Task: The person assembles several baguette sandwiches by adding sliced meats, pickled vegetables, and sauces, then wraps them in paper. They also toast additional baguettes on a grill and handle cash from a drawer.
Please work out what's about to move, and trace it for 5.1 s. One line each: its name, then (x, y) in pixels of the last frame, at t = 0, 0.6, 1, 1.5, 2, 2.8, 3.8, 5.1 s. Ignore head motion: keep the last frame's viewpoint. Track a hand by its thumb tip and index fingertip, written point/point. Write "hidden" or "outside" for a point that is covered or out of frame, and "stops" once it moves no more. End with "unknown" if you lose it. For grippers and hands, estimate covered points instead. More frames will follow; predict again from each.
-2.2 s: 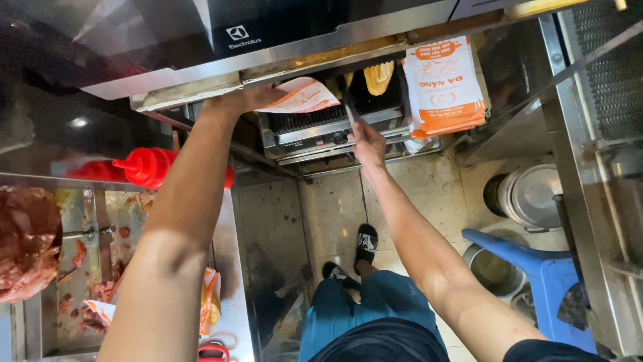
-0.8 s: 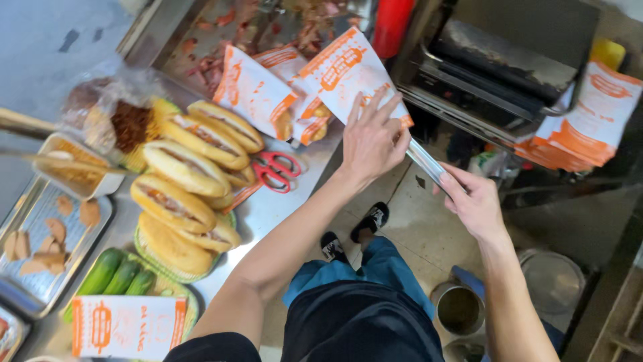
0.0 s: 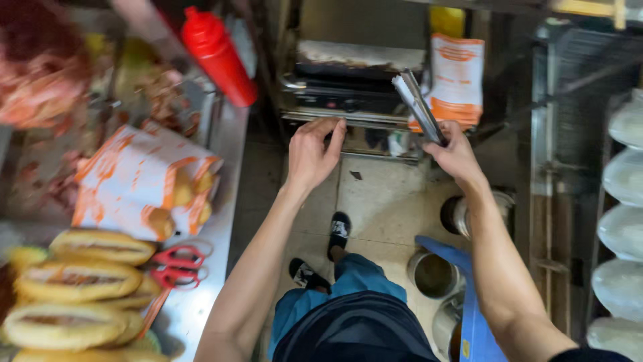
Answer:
metal tongs: (420, 108) (484, 86) (495, 115) (404, 107) (404, 137) (415, 176) (221, 209) (114, 222)
sandwich press lid: (360, 42) (360, 42) (360, 42) (360, 42) (361, 53) (360, 55) (349, 57) (349, 57)
toasted baguette sandwich: hidden hidden hidden hidden hidden (386, 138) (117, 266) outside
orange and white paper bag: (457, 78) (457, 78) (458, 142) (381, 151) (337, 118) (334, 117) outside outside
filled baguette sandwich: (85, 357) hidden hidden hidden hidden hidden hidden (71, 317)
left hand: (343, 123)/(341, 122) (430, 129)/(425, 125) (441, 149)/(442, 145) (366, 144)/(351, 144) (324, 116)/(317, 104) (321, 113)/(314, 110) outside (89, 350)/(92, 340)
right hand: (424, 139)/(434, 125) (473, 113)/(478, 113) (460, 150)/(466, 138) (394, 136)/(401, 132) (405, 154)/(405, 153) (430, 198)/(422, 194) (265, 179)/(246, 178) (91, 339)/(86, 287)

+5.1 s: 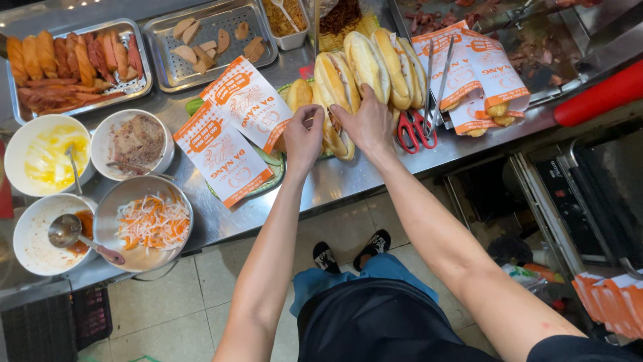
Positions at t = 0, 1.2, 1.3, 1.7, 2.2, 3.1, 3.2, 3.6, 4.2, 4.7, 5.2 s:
sandwich press lid: (615, 191) (615, 191) (615, 191) (628, 199) outside (626, 191) (626, 191) (626, 191) (626, 191) (626, 211) (636, 209)
filled baguette sandwich: (336, 85) (596, 225) (586, 231) (592, 195) (606, 167) hidden hidden hidden hidden hidden outside
filled baguette sandwich: (367, 66) (367, 66) (367, 66) (367, 66) (367, 66) (367, 66) (367, 66) (365, 74) (598, 184) (550, 233) (621, 184)
left hand: (320, 110)/(317, 107) (538, 198)/(568, 181) (531, 193)/(559, 182) unknown
right hand: (332, 108)/(364, 85) (541, 254)/(556, 254) (532, 258)/(546, 257) (548, 208)/(561, 211) (606, 165)/(592, 174) (427, 133)/(429, 131) (388, 120)/(394, 113) (366, 98)/(369, 90) (562, 214)/(574, 211) (519, 249)/(522, 251) (601, 184)/(599, 195)

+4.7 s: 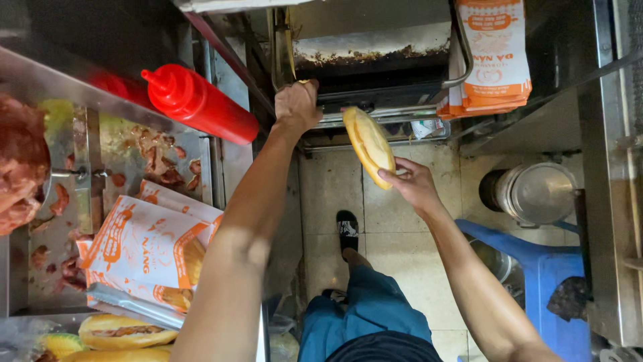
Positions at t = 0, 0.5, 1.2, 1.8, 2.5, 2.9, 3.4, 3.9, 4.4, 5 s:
sandwich press lid: (370, 40) (369, 37) (368, 32) (360, 33) (360, 33) (360, 33) (374, 31) (371, 15) (365, 44) (243, 246)
filled baguette sandwich: (369, 147) (335, 56) hidden hidden hidden hidden hidden (331, 59) stops
filled baguette sandwich: (116, 357) (116, 357) (116, 357) (100, 353) (211, 268) (373, 143) (379, 110) (364, 55) hidden hidden
left hand: (317, 108)/(311, 88) (305, 23)/(294, 8) (313, 114)/(304, 91) outside (225, 234)/(230, 202) (335, 106)/(312, 72) (323, 75)/(298, 61) (312, 37)/(295, 30) (330, 104)/(319, 74) (134, 355)/(141, 337)
right hand: (380, 173)/(384, 158) (332, 59)/(345, 60) (312, 152)/(312, 155) (149, 333)/(135, 290) (267, 269)/(264, 228) (388, 176)/(396, 152) (381, 134)/(390, 123) (363, 47)/(370, 50) (350, 151)/(349, 147) (158, 309)/(152, 289)

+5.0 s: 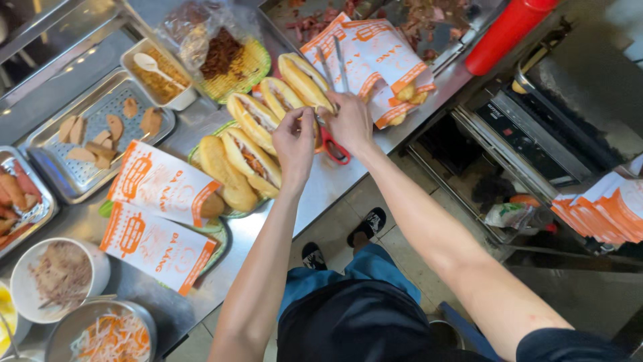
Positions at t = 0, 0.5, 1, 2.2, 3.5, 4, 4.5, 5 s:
sandwich press lid: (588, 85) (588, 85) (588, 85) (638, 107) (581, 97) stops
filled baguette sandwich: (305, 82) (304, 83) (328, 73) (562, 170) hidden hidden hidden hidden
filled baguette sandwich: (284, 103) (284, 103) (284, 103) (284, 103) (284, 103) (290, 102) (353, 104) (565, 170)
filled baguette sandwich: (254, 122) (254, 122) (254, 122) (254, 122) (254, 122) (261, 120) (279, 100) (279, 100)
left hand: (309, 110)/(312, 109) (287, 119)/(290, 115) (318, 63)/(326, 58) (550, 87)/(548, 67) (434, 71)/(428, 75) (259, 117)/(265, 117) (353, 86)/(365, 85) (552, 123)/(554, 139)
right hand: (321, 110)/(330, 97) (313, 92)/(326, 65) (335, 89)/(353, 66) (538, 184)/(537, 185) (417, 114)/(409, 125) (304, 132)/(315, 118) (365, 139)/(376, 119) (532, 204)/(546, 201)

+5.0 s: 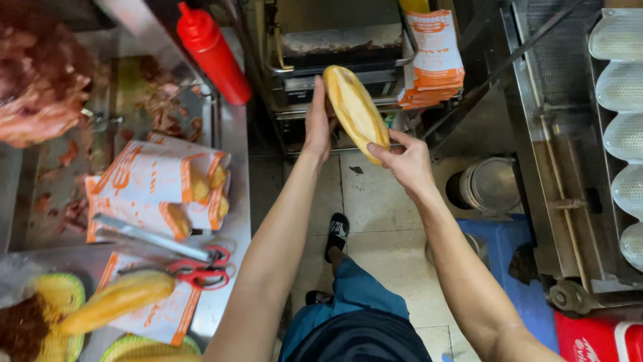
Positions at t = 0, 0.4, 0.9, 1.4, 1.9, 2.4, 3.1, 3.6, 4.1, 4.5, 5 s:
sandwich press lid: (340, 35) (335, 45) (337, 45) (341, 44) (312, 23) (312, 23) hidden hidden hidden hidden hidden
filled baguette sandwich: (356, 113) (392, 129) (381, 49) hidden hidden hidden hidden hidden hidden hidden hidden
left hand: (318, 82)/(337, 82) (314, 98)/(299, 83) (279, 12)/(269, 9) (302, 87)/(296, 94) (318, 94)/(303, 82) (185, 229)/(186, 207) outside outside outside outside outside
right hand: (370, 148)/(377, 131) (396, 154)/(400, 150) (377, 61)/(386, 69) (373, 103)/(369, 109) (326, 106)/(321, 93) (197, 185)/(193, 176) outside unknown

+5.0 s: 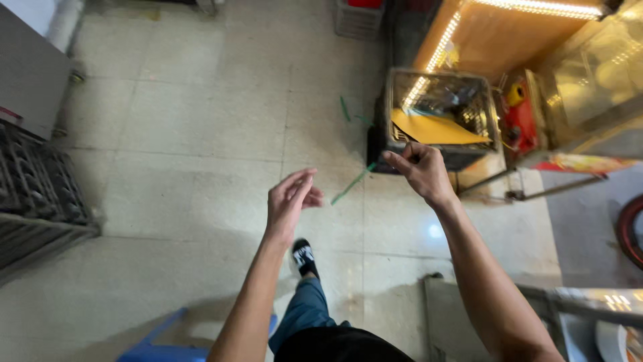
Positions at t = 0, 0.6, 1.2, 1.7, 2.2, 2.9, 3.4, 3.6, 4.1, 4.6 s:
left hand: (310, 178)/(317, 170) (282, 3)/(292, 17) outside outside outside outside outside outside outside outside
right hand: (389, 153)/(408, 169) outside outside outside outside outside outside outside outside unknown

